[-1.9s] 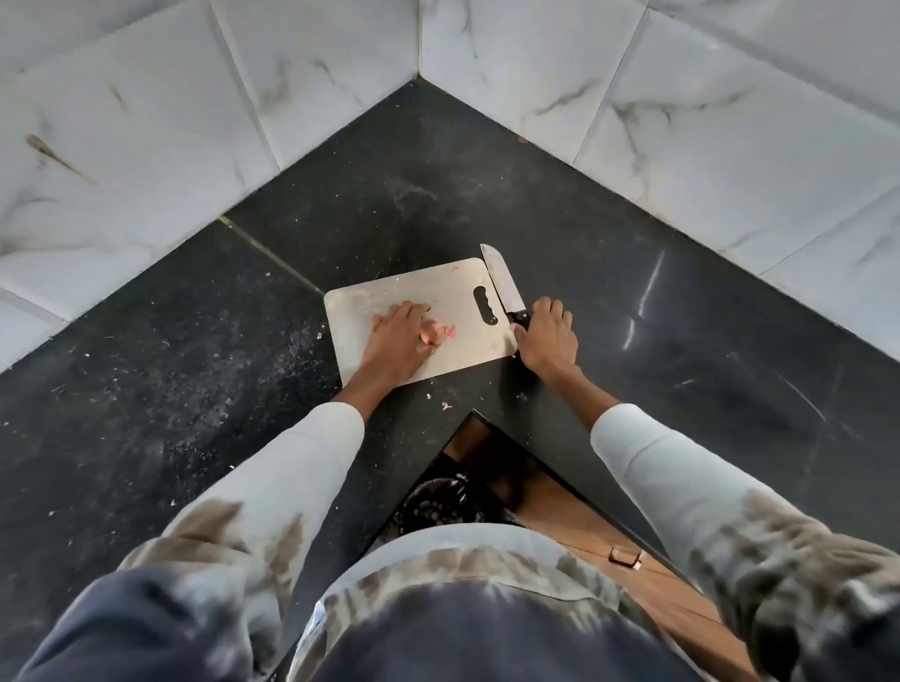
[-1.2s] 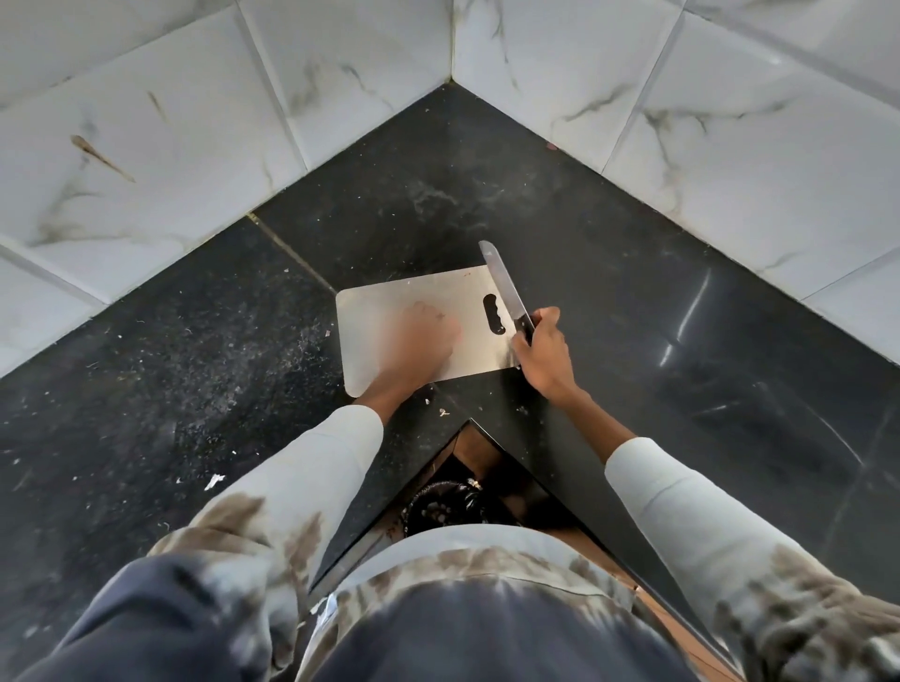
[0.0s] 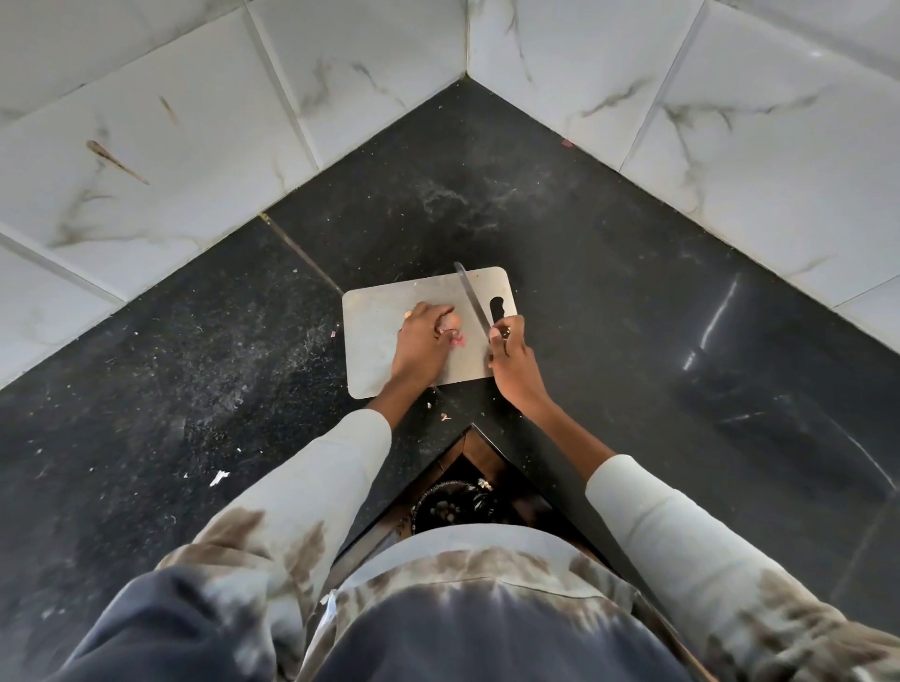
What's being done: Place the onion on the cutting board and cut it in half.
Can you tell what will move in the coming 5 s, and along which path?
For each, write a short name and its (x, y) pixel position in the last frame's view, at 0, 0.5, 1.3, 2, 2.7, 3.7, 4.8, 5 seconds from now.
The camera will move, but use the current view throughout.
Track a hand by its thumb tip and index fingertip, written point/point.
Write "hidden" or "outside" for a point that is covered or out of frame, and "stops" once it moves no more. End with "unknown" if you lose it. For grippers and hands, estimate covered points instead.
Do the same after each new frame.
kitchen knife with black handle: (481, 316) (459, 323) (453, 322) (452, 316) (443, 307) (458, 325) (472, 373) (481, 362)
left hand: (451, 334)/(447, 309) (445, 330)/(438, 312) (439, 328)/(438, 319) (443, 330)/(440, 323) (439, 328)/(437, 326) (431, 330)/(437, 315) (445, 334)/(440, 322) (459, 325)/(437, 317)
right hand: (496, 331)/(498, 330) (472, 346)/(473, 332) (465, 350)/(467, 342) (462, 346)/(461, 337) (455, 333)/(456, 322) (470, 353)/(471, 349) (483, 397)/(483, 390) (492, 384)/(493, 374)

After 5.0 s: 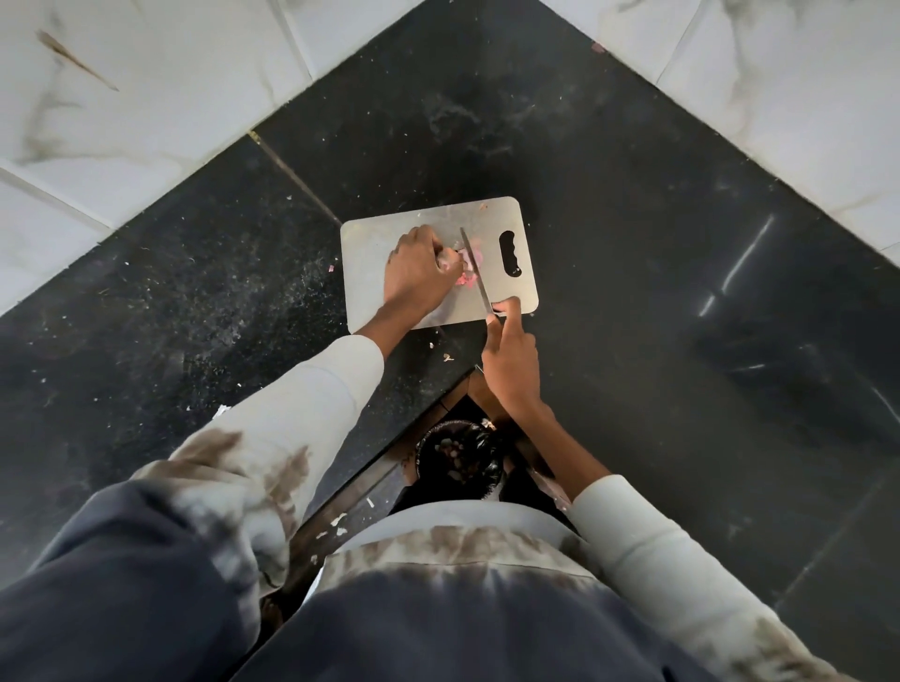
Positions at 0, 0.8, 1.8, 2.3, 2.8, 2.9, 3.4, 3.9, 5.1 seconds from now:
kitchen knife with black handle: (484, 295) (463, 258) (448, 261) (443, 264) (449, 256) (444, 258) (440, 256) (442, 253) (476, 298)
larger red onion: (447, 260) (438, 250) (429, 249) (426, 246) (430, 249) (427, 250) (425, 247) (427, 247) (428, 255)
left hand: (461, 254)/(438, 245) (440, 240)/(437, 235) (427, 263)/(427, 244) (426, 266)/(425, 243) (425, 265)/(426, 245) (425, 264)/(424, 245) (420, 259)/(423, 248) (414, 253)/(423, 252) (427, 264)/(426, 246)
right hand: (495, 319)/(496, 309) (476, 279)/(473, 272) (457, 278)/(468, 266) (453, 287)/(461, 259) (458, 285)/(466, 262) (455, 285)/(463, 261) (456, 282)/(460, 260) (457, 277)/(459, 256) (489, 320)/(488, 312)

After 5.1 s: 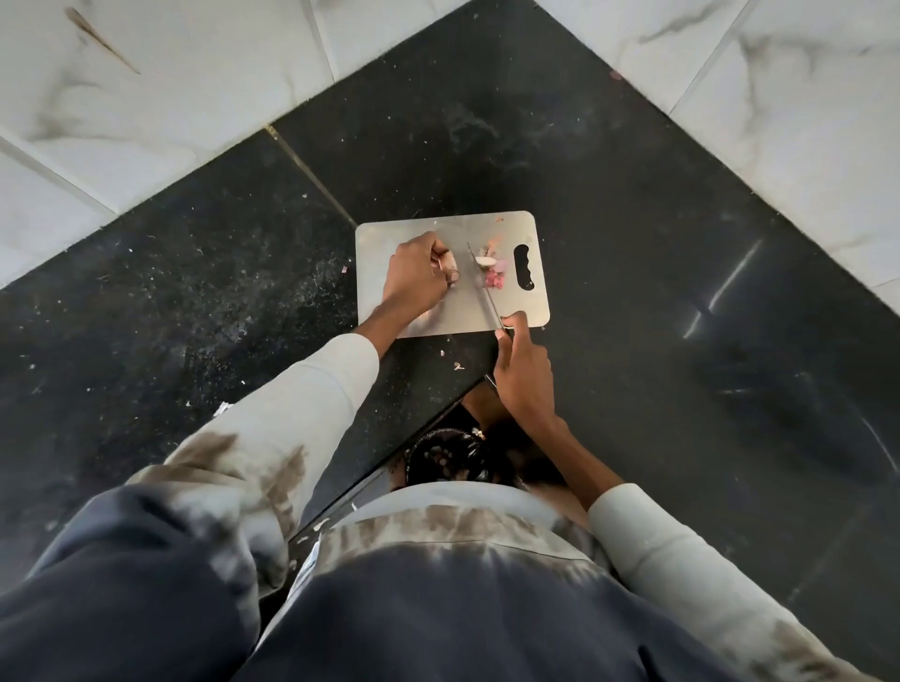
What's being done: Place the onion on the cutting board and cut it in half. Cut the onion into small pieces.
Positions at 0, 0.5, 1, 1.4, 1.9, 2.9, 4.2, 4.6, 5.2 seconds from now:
kitchen knife with black handle: (492, 309) (502, 279) (491, 280) (472, 275) (482, 271) (467, 276) (462, 280) stops
larger red onion: (447, 263) (469, 236) (398, 246) (390, 249) (380, 253) stops
smaller red onion: (426, 295) (426, 295) (426, 295) (426, 295) (433, 269) (447, 265) stops
left hand: (444, 272)/(444, 254) (477, 247)/(478, 211) (407, 261)/(405, 236) (418, 262)/(405, 243) (441, 279)/(439, 260) (454, 273)/(448, 257) (440, 272)/(443, 265) (437, 271)/(442, 266) (431, 273)/(441, 271)
right hand: (505, 332)/(504, 325) (513, 305)/(515, 297) (502, 303)/(506, 294) (486, 295)/(493, 283) (495, 293)/(505, 281) (480, 298)/(495, 275) (476, 303)/(480, 289) (472, 304)/(477, 284) (470, 301)/(476, 279)

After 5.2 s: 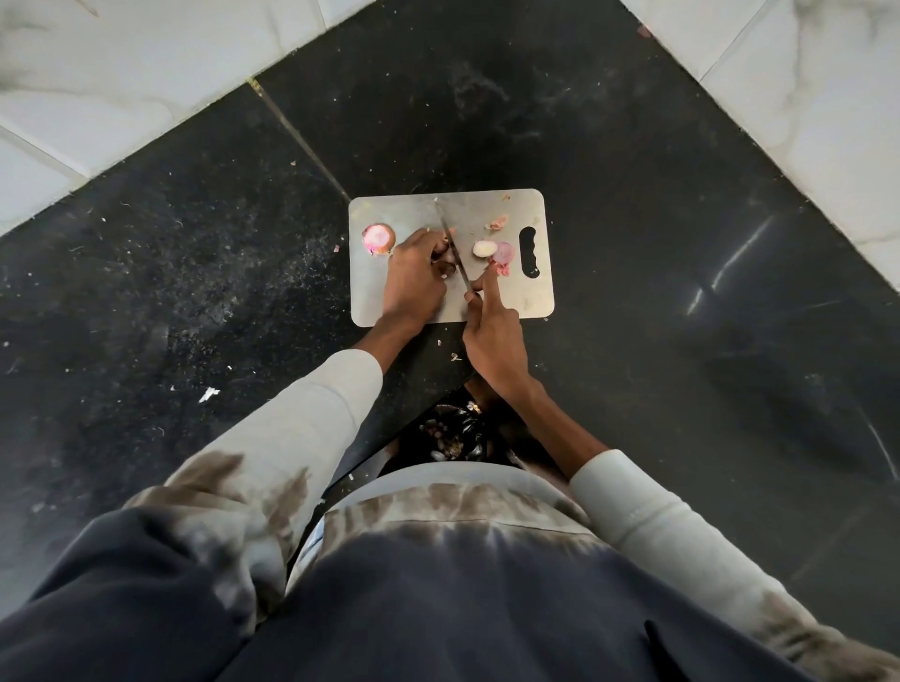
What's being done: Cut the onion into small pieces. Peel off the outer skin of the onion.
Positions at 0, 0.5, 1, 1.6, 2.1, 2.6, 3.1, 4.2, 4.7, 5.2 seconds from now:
kitchen knife with black handle: (461, 269) (475, 311) (499, 310) (486, 309) (474, 304) (468, 295) (463, 282) (517, 294) (601, 277) (585, 266)
left hand: (431, 265)/(442, 263) (432, 273)/(443, 263) (460, 260)/(429, 247) (447, 264)/(446, 253) (447, 272)/(444, 250) (435, 266)/(446, 257) (430, 269)/(442, 266) (435, 284)/(436, 268) (445, 279)/(444, 260) (450, 275)/(445, 259)
right hand: (472, 298)/(478, 274) (488, 332)/(490, 322) (509, 314)/(508, 313) (493, 310)/(496, 305) (484, 312)/(489, 299) (479, 311)/(484, 288) (477, 298)/(478, 286) (519, 300)/(529, 287) (584, 289)/(601, 278) (544, 269)/(546, 256)

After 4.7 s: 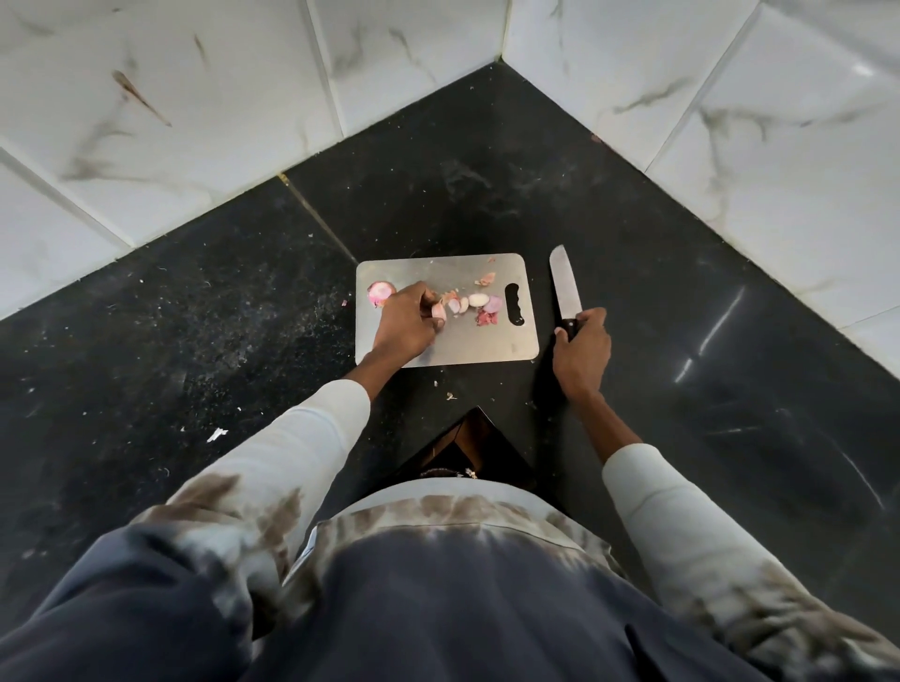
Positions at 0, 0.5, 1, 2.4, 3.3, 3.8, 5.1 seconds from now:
kitchen knife with black handle: (570, 308) (553, 295) stops
smaller red onion: (437, 312) (439, 313) (421, 304) (431, 294) stops
left hand: (438, 323)/(436, 306) (441, 319)/(437, 305) (416, 313)/(422, 298) (430, 289)/(437, 285) (428, 289)/(434, 289) (436, 298)/(435, 286) (434, 302)/(433, 289)
right hand: (561, 332)/(575, 321) (524, 312)/(525, 301) (431, 300)/(430, 287) (451, 290)/(454, 285) (435, 294)/(440, 287) (441, 294)/(447, 286) (439, 294)/(447, 290)

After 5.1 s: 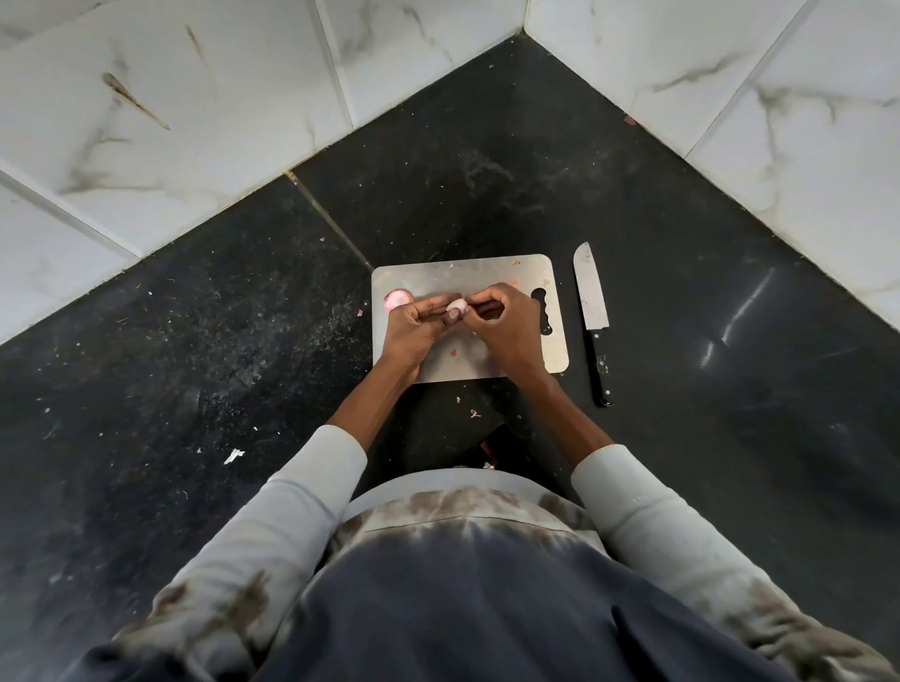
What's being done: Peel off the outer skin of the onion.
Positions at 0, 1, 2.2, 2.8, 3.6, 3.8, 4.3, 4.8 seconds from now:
right hand: (463, 309)/(472, 304) (467, 308)/(467, 316) (478, 296)/(472, 304) (465, 306)/(473, 300) (476, 311)/(475, 307) stops

